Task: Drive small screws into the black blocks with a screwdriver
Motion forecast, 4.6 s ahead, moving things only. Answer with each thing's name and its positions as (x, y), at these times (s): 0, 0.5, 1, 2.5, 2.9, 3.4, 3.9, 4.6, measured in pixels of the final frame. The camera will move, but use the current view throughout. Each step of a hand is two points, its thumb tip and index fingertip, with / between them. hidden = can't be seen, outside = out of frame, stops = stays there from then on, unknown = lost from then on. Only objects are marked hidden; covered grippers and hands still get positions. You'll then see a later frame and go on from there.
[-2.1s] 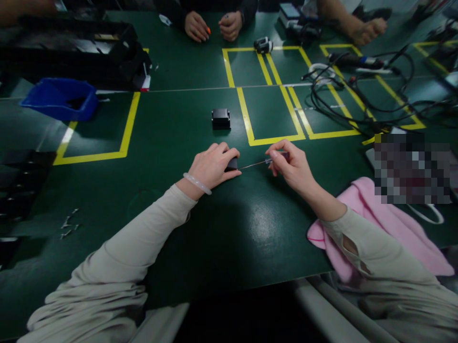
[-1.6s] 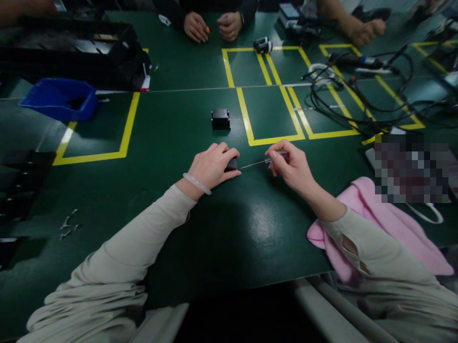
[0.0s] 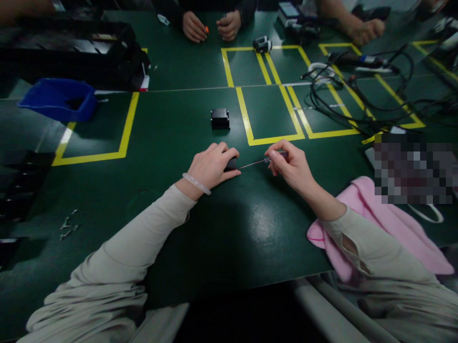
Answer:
right hand: (268, 152)/(269, 157) (268, 151)/(268, 156) (267, 153)/(267, 151) (268, 151)/(267, 156) (268, 151)/(267, 157) (268, 152)/(267, 151) (268, 153)/(267, 151) (267, 153)/(269, 147)

